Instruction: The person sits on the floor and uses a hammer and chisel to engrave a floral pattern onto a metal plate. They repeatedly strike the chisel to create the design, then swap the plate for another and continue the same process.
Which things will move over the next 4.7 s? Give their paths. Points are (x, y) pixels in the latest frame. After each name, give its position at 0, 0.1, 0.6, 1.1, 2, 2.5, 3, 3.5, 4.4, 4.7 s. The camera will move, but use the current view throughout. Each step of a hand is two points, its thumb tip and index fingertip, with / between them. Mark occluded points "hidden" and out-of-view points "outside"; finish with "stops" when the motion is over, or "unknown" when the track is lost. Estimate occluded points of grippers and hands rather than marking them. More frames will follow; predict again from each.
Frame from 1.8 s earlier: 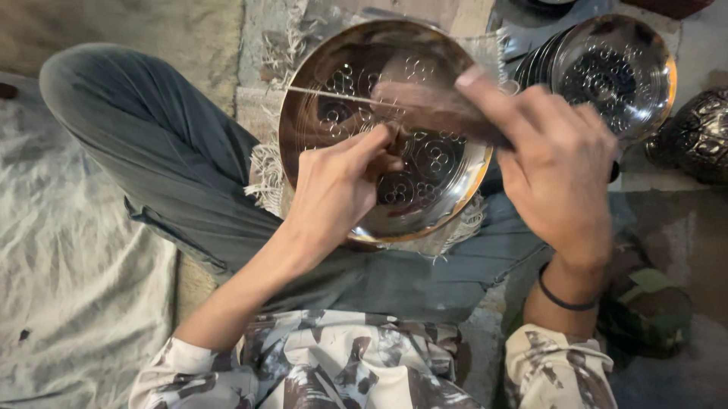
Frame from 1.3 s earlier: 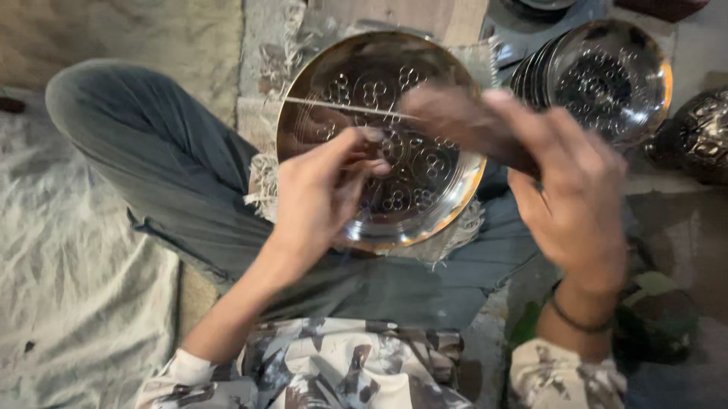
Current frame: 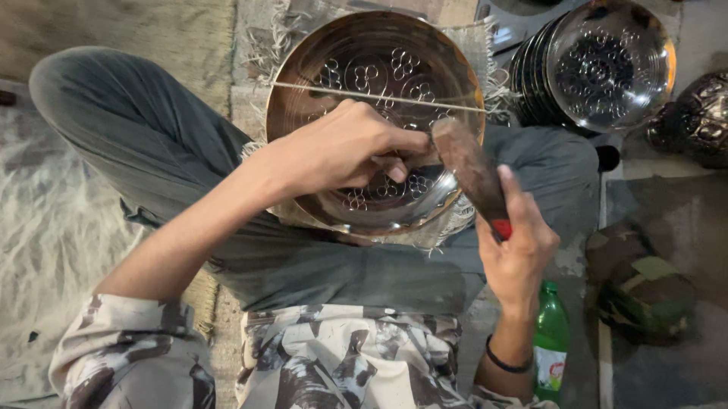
wooden striking stick with red tape: (473, 180) (547, 191) (470, 194) (539, 124) (367, 110) (525, 107) (568, 124) (477, 177) (415, 134) (378, 104)
small metal chisel: (421, 160) (428, 167) (419, 178) (410, 148) (357, 151) (404, 147) (416, 153) (421, 179) (376, 152) (362, 151)
left hand: (376, 173)/(425, 145) (387, 174)/(431, 156) (377, 175)/(435, 163) (371, 172)/(408, 141) (345, 170)/(357, 139) (398, 173)/(406, 137) (374, 175)/(419, 136) (387, 187)/(434, 165) (353, 188)/(382, 143) (349, 182)/(362, 146)
right hand: (477, 215)/(503, 178) (497, 216)/(549, 192) (471, 229)/(497, 188) (506, 174)/(570, 114) (444, 142)/(390, 75) (488, 179)/(566, 110) (514, 177)/(579, 136) (470, 219)/(502, 186) (466, 186)/(437, 133) (442, 149)/(404, 90)

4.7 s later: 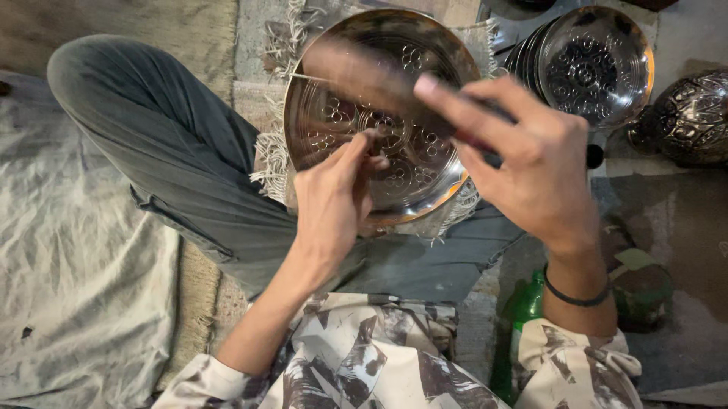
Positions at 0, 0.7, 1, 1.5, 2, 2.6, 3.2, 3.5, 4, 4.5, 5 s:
wooden striking stick with red tape: (398, 91) (584, 128) (538, 136) (449, 131) (543, 170) (551, 170) (454, 128) (438, 128) (380, 95) (403, 93) (554, 73)
small metal chisel: (373, 140) (398, 134) (407, 133) (403, 142) (424, 169) (416, 148) (413, 154) (406, 150) (373, 147) (379, 144) (381, 140)
left hand: (360, 171)/(374, 135) (389, 161)/(399, 130) (380, 161)/(403, 132) (366, 171)/(400, 139) (389, 185)/(426, 160) (390, 174)/(412, 146) (379, 178)/(409, 148) (382, 174)/(400, 151) (363, 180)/(377, 152) (373, 169)/(377, 154) (370, 170)/(380, 149)
right hand: (455, 134)/(427, 76) (528, 176)/(585, 150) (501, 180)/(547, 143) (481, 176)/(485, 129) (495, 207)/(546, 177) (497, 229)/(552, 179) (476, 181)/(486, 135) (474, 170)/(471, 107) (450, 131)/(407, 84) (444, 153)/(442, 82) (492, 126)/(542, 56)

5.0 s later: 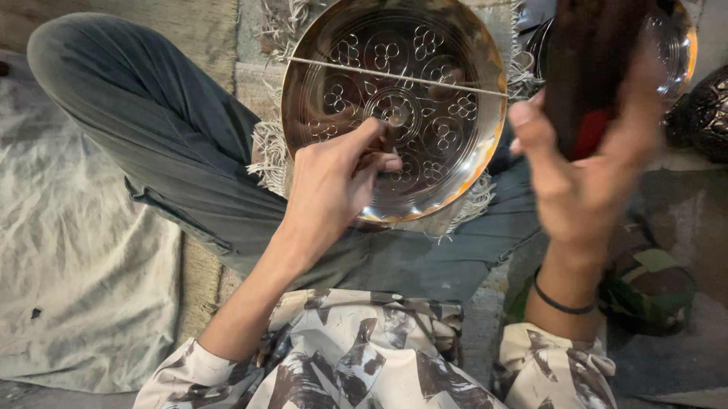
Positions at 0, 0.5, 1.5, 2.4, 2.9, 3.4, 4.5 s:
wooden striking stick with red tape: (591, 57) (548, 108) (557, 150) (403, 111) (491, 66) (586, 55) (541, 114)
small metal chisel: (387, 128) (424, 152) (426, 149) (378, 148) (325, 146) (323, 77) (275, 111)
thin white string: (398, 77) (398, 77) (398, 77) (398, 77) (398, 77) (413, 75) (399, 81)
left hand: (374, 160)/(386, 138) (390, 175)/(422, 151) (390, 175)/(423, 145) (374, 172)/(382, 141) (344, 143)/(342, 126) (344, 87)/(337, 72) (295, 124)/(284, 98)
right hand: (512, 117)/(578, 35) (500, 168)/(547, 120) (515, 192)/(569, 161) (479, 143)/(412, 87) (481, 126)/(523, 100) (508, 130)/(552, 92) (485, 184)/(514, 158)

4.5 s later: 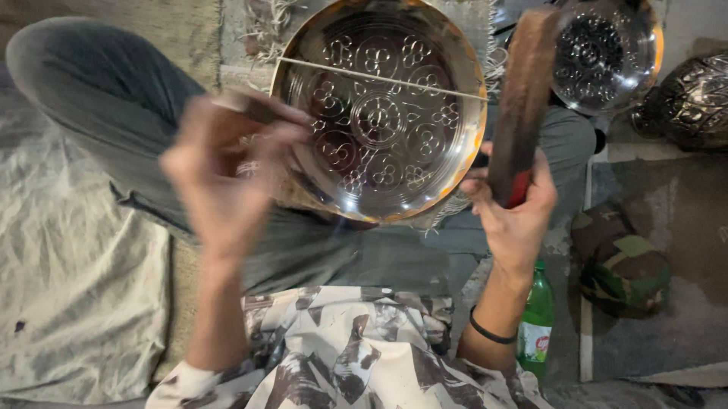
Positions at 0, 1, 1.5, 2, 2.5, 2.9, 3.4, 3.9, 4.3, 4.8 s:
wooden striking stick with red tape: (521, 108) (528, 40) (539, 59) (531, 103) (498, 74) (503, 85) (519, 135) (438, 186) (444, 201) (481, 131)
small metal chisel: (259, 109) (261, 87) (241, 72) (377, 130) (377, 126) (384, 128) (405, 156) (404, 181) (400, 184) (398, 151)
thin white string: (382, 78) (380, 104) (379, 111) stops
left hand: (280, 122)/(268, 96) (267, 117)/(257, 72) (256, 99)/(247, 67) (365, 159)/(373, 128) (357, 160)/(375, 126) (364, 160)/(381, 130) (368, 177)/(407, 150) (363, 190)/(411, 174) (364, 188)/(412, 170) (348, 170)/(400, 132)
right hand: (470, 177)/(497, 151) (470, 129)/(502, 92) (480, 118)/(519, 96) (483, 180)/(540, 136) (466, 141)/(507, 86) (480, 154)/(535, 94) (469, 200)/(521, 158) (426, 229)/(459, 197) (432, 232)/(473, 206) (468, 186)/(501, 142)

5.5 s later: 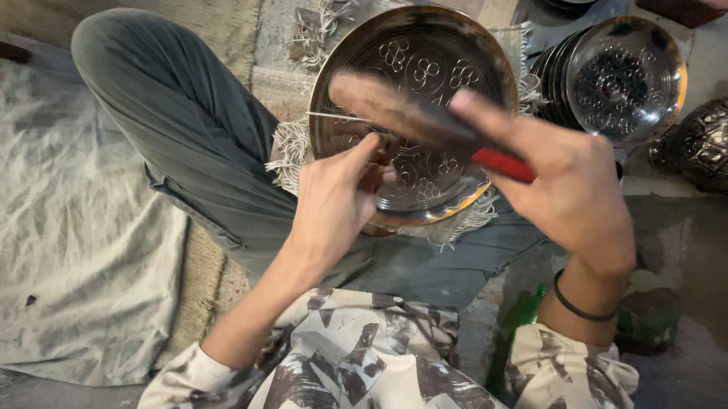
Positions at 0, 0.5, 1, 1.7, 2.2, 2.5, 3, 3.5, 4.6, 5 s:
wooden striking stick with red tape: (423, 123) (482, 92) (456, 98) (478, 182) (533, 208) (465, 216) (572, 132) (459, 96) (441, 88) (434, 93)
small metal chisel: (384, 148) (397, 141) (405, 145) (433, 183) (434, 202) (426, 203) (407, 149) (395, 147) stops
left hand: (374, 176)/(383, 148) (380, 171)/(393, 134) (383, 177)/(403, 152) (391, 196)/(438, 169) (399, 207)/(439, 194) (382, 203)/(423, 200) (384, 175)/(403, 147) (380, 174)/(391, 145) (379, 178)/(382, 155) (383, 175)/(387, 158)
right hand: (470, 163)/(455, 93) (487, 157)/(524, 82) (485, 154)/(491, 87) (473, 229)/(507, 182) (480, 242)/(540, 211) (453, 251)/(491, 222) (512, 189)/(546, 173) (478, 158)/(489, 91) (482, 140)/(485, 59) (474, 146)/(478, 69)

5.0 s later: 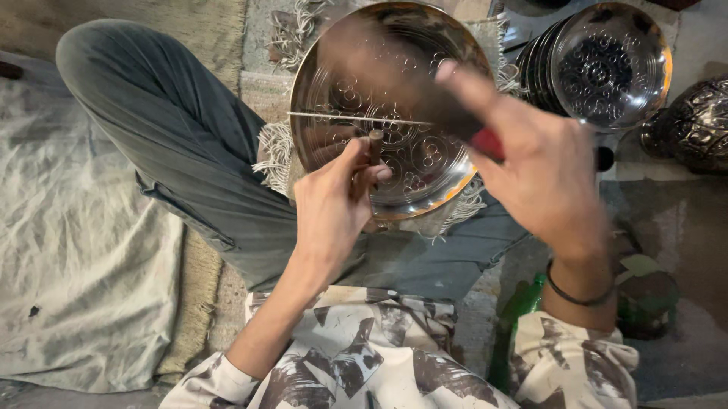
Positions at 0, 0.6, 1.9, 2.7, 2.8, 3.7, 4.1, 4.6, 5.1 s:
wooden striking stick with red tape: (409, 85) (586, 133) (544, 142) (394, 132) (369, 79) (479, 169) (488, 194) (547, 149) (449, 49)
small metal chisel: (373, 144) (414, 154) (377, 153) (364, 165) (370, 151) (435, 170) (441, 192) (378, 149) (364, 148)
left hand: (369, 170)/(371, 153) (391, 180)/(415, 150) (379, 175)/(376, 147) (377, 171)/(366, 150) (378, 172)/(372, 146) (394, 183)/(439, 153) (391, 197)/(445, 189) (379, 170)/(379, 142) (363, 185)/(359, 143)
right hand: (453, 135)/(449, 59) (525, 181)/(579, 146) (491, 192)/(524, 167) (473, 147)/(413, 93) (434, 128)/(404, 26) (485, 209)/(506, 160) (472, 221)/(508, 186) (493, 191)/(527, 171) (452, 118)/(474, 48)

